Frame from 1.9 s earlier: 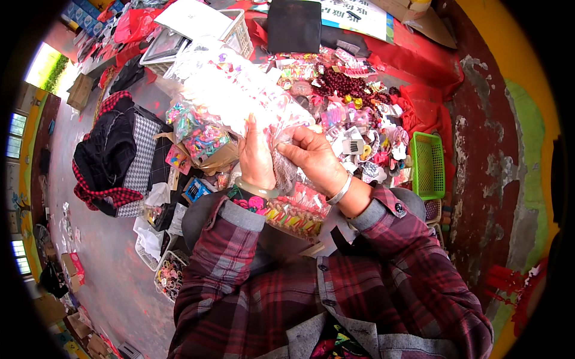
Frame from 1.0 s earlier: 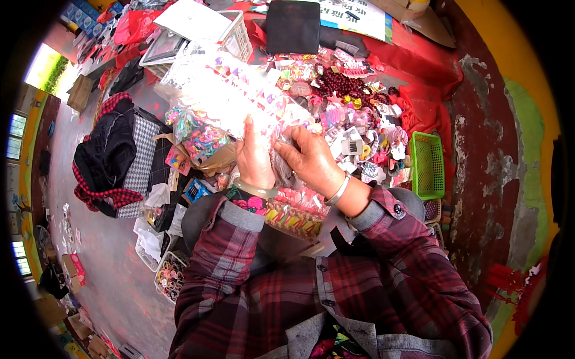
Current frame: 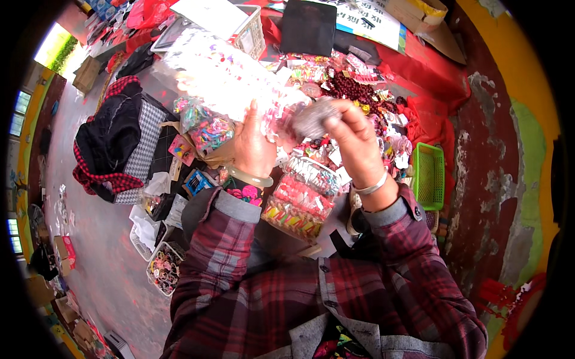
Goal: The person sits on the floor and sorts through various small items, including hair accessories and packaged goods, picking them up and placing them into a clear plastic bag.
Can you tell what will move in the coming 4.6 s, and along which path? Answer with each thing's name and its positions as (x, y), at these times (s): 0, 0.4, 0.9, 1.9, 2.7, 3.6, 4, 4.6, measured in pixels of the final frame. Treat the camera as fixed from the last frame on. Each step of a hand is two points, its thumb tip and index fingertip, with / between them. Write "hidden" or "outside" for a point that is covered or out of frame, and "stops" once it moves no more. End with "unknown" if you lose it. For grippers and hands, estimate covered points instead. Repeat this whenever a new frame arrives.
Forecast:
clear plastic pack of pink and white hair clips: (232, 83) (260, 90) (236, 88) (259, 93) (263, 100) (267, 91) stops
grey wiping cloth: (312, 121) (287, 145) (287, 187) (271, 152) (329, 114) (294, 122) (285, 148) (293, 141)
left hand: (253, 103)/(267, 97) (266, 113)/(284, 106) (240, 101)/(252, 93) (238, 104)/(265, 99) (256, 110)/(273, 100) (274, 111)/(301, 107) (253, 103)/(279, 97) (265, 110)/(284, 116)
right hand: (326, 119)/(318, 114) (295, 153)/(287, 141) (321, 167)/(311, 164) (276, 170)/(271, 137) (340, 100)/(338, 88) (300, 136)/(294, 117) (296, 157)/(283, 145) (304, 149)/(294, 138)

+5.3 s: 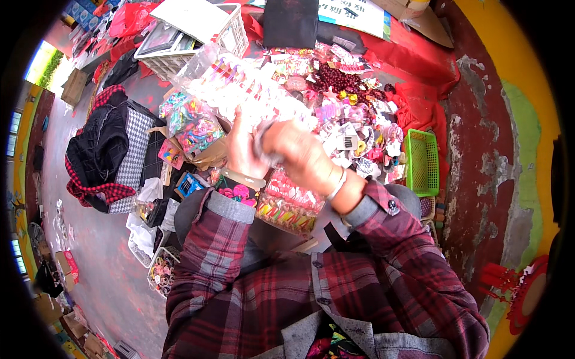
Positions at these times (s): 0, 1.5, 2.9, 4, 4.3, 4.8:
clear plastic pack of pink and white hair clips: (244, 92) (226, 83) (227, 81) (302, 107) (292, 71) (238, 111)
grey wiping cloth: (265, 141) (304, 155) (287, 167) (366, 124) (334, 127) (322, 186)
left hand: (239, 106)/(262, 98) (246, 109)/(261, 102) (247, 108)/(262, 103) (250, 113)/(252, 103) (221, 100)/(237, 88) (201, 98)/(201, 90)
right hand: (284, 150)/(273, 143) (298, 122)/(283, 118) (276, 141)/(264, 136) (360, 83)/(348, 88) (348, 87)/(333, 93) (284, 169)/(282, 171)

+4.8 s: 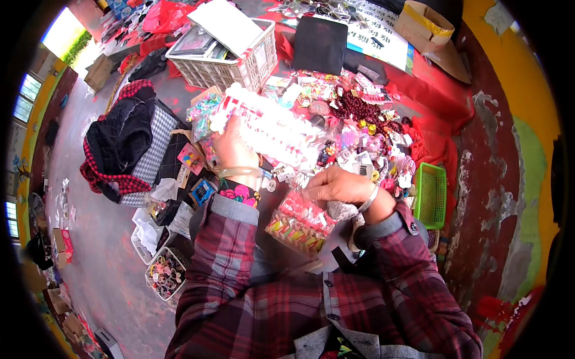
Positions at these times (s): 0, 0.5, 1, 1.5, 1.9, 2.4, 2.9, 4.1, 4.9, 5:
clear plastic pack of pink and white hair clips: (270, 128) (308, 134) (312, 137) (315, 139) (312, 149) (304, 148) (297, 137) (302, 132) stops
grey wiping cloth: (340, 209) (321, 166) (325, 163) (328, 169) (340, 169) (337, 171) (308, 148) (318, 133) (331, 138) (326, 142)
left hand: (237, 110)/(236, 102) (308, 139)/(314, 134) (314, 144)/(317, 132) (314, 144)/(317, 136) (303, 135)/(309, 122) (290, 131)/(295, 121) (302, 141)/(308, 133) (299, 143)/(301, 132) (291, 135)/(294, 121) (294, 135)/(296, 121)
right hand: (306, 189)/(304, 190) (322, 137)/(331, 127) (326, 136)/(334, 136) (329, 137)/(332, 134) (330, 134)/(328, 138) (337, 128)/(332, 133) (317, 142)/(318, 133) (313, 141)/(324, 116) (337, 126)/(340, 108) (325, 133)/(336, 111)

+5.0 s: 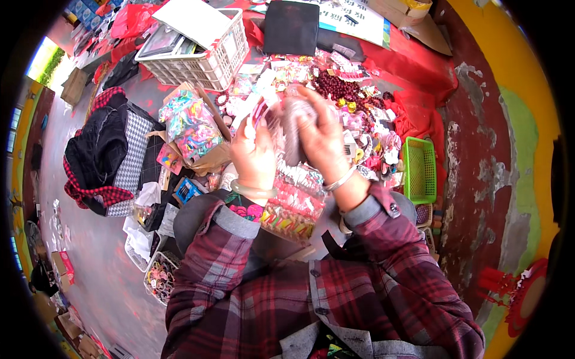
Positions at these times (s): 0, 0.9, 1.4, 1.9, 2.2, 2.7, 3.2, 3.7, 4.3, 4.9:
clear plastic pack of pink and white hair clips: (265, 117) (289, 129) (289, 141) (274, 131) (273, 123) (270, 131) (276, 126) (278, 140) (277, 137) (272, 124)
grey wiping cloth: (296, 126) (302, 152) (305, 155) (303, 139) (293, 148) (306, 144) (302, 155) (315, 158) (308, 153) (311, 150)
left hand: (260, 123)/(261, 108) (290, 137)/(294, 122) (288, 138)/(292, 122) (257, 122)/(258, 109) (271, 127)/(273, 115) (255, 122)/(257, 111) (271, 127)/(272, 111) (264, 126)/(265, 112) (257, 121)/(264, 111) (278, 131)/(254, 106)
right hand: (293, 116)/(303, 91) (310, 105)/(305, 103) (304, 112)/(298, 111) (296, 115)/(302, 96) (287, 120)/(285, 108) (305, 114)/(297, 122) (295, 115)/(289, 122) (296, 124)/(298, 132) (292, 121)/(287, 128) (301, 116)/(293, 121)

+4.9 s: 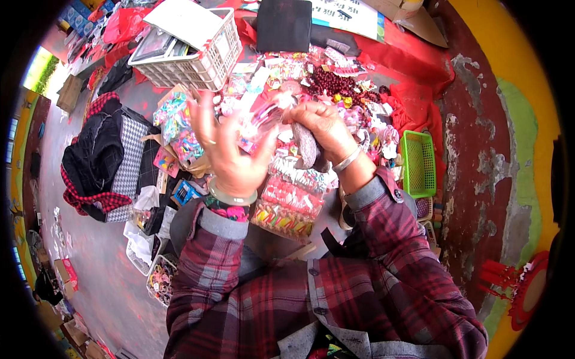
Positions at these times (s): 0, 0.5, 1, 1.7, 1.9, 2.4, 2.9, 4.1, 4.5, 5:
clear plastic pack of pink and white hair clips: (266, 121) (279, 129) (276, 141) (281, 154) (283, 152) (292, 142) (283, 157) (292, 165) (296, 145) (282, 141)
grey wiping cloth: (307, 147) (314, 155) (311, 149) (291, 132) (293, 134) (320, 129) (284, 123) (291, 125) (326, 127) (311, 149)
left hand: (272, 128)/(246, 104) (284, 142)/(285, 131) (268, 129)/(272, 125) (278, 139)/(283, 137) (285, 140)/(290, 132) (282, 141)/(289, 130) (281, 140)/(289, 138) (288, 151)/(298, 140) (276, 141)/(285, 132) (277, 135)/(279, 126)
right hand: (295, 112)/(287, 118) (291, 132)/(291, 137) (293, 119)/(290, 116) (289, 110)/(291, 99) (294, 106)/(297, 95) (329, 85)/(324, 82) (281, 119)/(285, 120) (291, 107)/(292, 118) (329, 85)/(324, 87) (292, 119)/(285, 115)

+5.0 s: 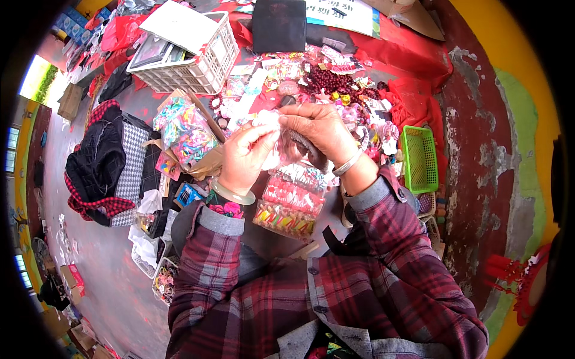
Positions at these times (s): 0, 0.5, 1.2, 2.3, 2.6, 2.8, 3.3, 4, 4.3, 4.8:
clear plastic pack of pink and white hair clips: (277, 142) (278, 145) (275, 143) (284, 147) (277, 162) (279, 162) (280, 142) (257, 133) (252, 137) (271, 145)
grey wiping cloth: (305, 149) (302, 153) (304, 134) (309, 122) (267, 133) (280, 123) (325, 118) (283, 120) (276, 127) (295, 125)
left hand: (272, 136)/(273, 127) (271, 134)/(271, 128) (266, 130)/(269, 128) (274, 138)/(277, 128) (270, 139)/(274, 133) (271, 142)/(276, 137) (263, 130)/(268, 122) (245, 125)/(250, 114) (249, 125)/(256, 118) (259, 137)/(266, 129)
right hand: (285, 120)/(280, 116) (283, 120)/(283, 123) (310, 101)/(296, 93) (310, 94)/(303, 85) (272, 130)/(268, 108) (284, 123)/(277, 105) (341, 90)/(335, 82) (275, 130)/(272, 107) (267, 132)/(266, 102) (297, 106)/(284, 107)

